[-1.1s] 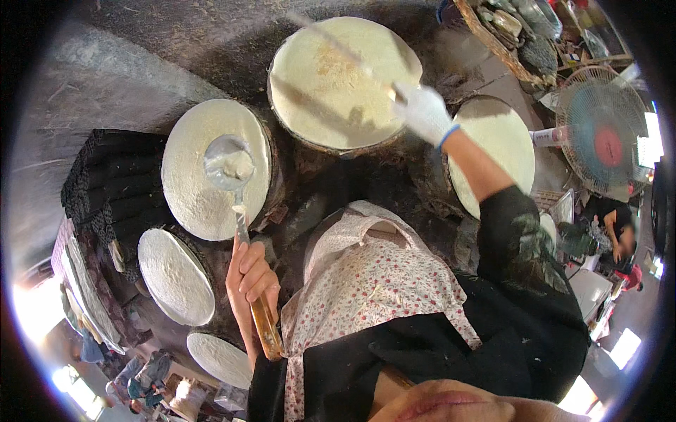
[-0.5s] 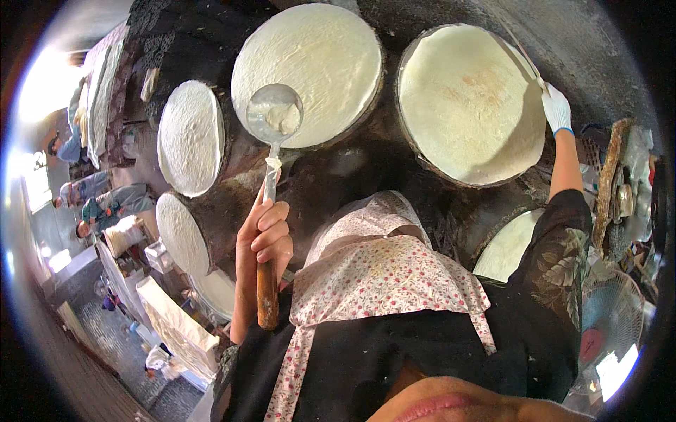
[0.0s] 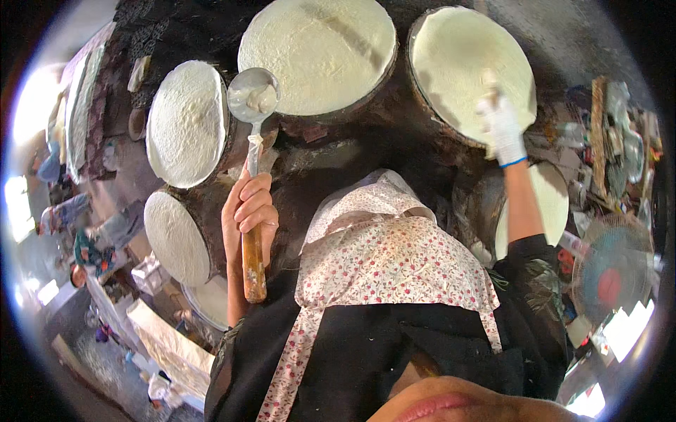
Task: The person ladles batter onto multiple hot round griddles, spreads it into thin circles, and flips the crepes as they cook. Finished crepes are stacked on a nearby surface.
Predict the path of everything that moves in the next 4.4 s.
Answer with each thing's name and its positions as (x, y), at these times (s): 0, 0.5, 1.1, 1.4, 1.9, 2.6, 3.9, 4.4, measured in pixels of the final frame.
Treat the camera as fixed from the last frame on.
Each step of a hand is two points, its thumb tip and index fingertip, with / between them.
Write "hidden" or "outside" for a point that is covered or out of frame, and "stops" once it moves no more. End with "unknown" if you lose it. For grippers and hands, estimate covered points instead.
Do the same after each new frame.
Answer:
metal ladle with wooden handle: (255, 156) (223, 208) (242, 219) (250, 218) (252, 214) (237, 219) (283, 162) (280, 167)
long flat spatula with wooden handle: (489, 80) (315, 51) (352, 43) (340, 38) (307, 49) (338, 11) (479, 66) (464, 56)
thin pale crepe: (316, 53) (316, 53) (316, 53) (311, 65) (310, 60) (305, 30) (468, 71) (465, 68)
left hand: (242, 175)/(252, 155) (216, 222)/(222, 212) (235, 235)/(247, 214) (242, 235)/(251, 226) (247, 234)/(256, 204) (233, 237)/(238, 215) (263, 184)/(282, 159) (261, 189)/(283, 167)
right hand: (482, 99)/(480, 94) (360, 119)/(345, 82) (381, 98)/(360, 65) (386, 77)/(365, 49) (364, 69)/(356, 67) (343, 65)/(347, 54) (485, 119)/(482, 103) (449, 103)/(459, 85)

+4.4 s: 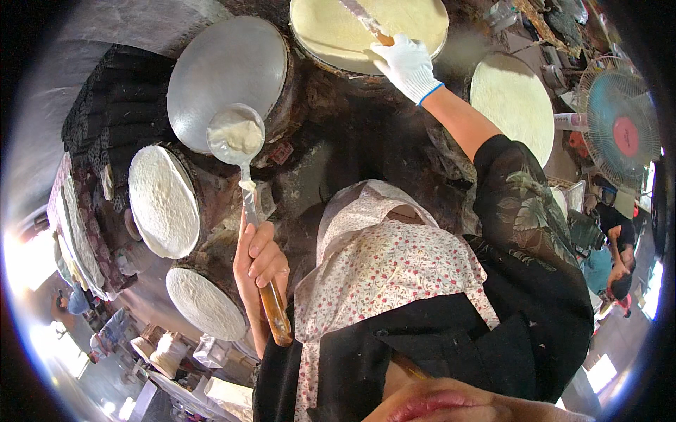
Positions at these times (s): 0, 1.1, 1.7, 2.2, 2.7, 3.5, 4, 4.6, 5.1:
metal ladle with wooden handle: (249, 203) (267, 243) (316, 263) (364, 293) (356, 295) (317, 280) (316, 274) (319, 247) (396, 220)
long flat spatula with wooden handle: (362, 17) (455, 58) (485, 285) (478, 333) (487, 344) (455, 97) (433, 53) (499, 213) (523, 334)
thin pale crepe: (368, 27) (407, 109) (511, 349) (503, 343) (505, 363) stops
thin crepe with browned centre: (360, 36) (360, 36) (360, 36) (360, 36) (360, 36) (360, 36) (474, 97) (463, 282) (519, 338)
left hand: (244, 228)/(253, 201) (258, 261)/(267, 238) (296, 275)/(289, 292) (350, 306)/(373, 285) (335, 304)/(353, 307) (309, 296)/(319, 272) (303, 290)/(311, 293) (303, 254)/(310, 257) (380, 219)/(380, 232)
right hand: (376, 65)/(374, 45) (437, 149)/(439, 141) (533, 320)/(534, 312) (478, 319)/(476, 320) (481, 325)/(483, 327) (420, 157)/(440, 134) (421, 102)/(427, 105) (454, 254)/(458, 251) (503, 332)/(503, 327)

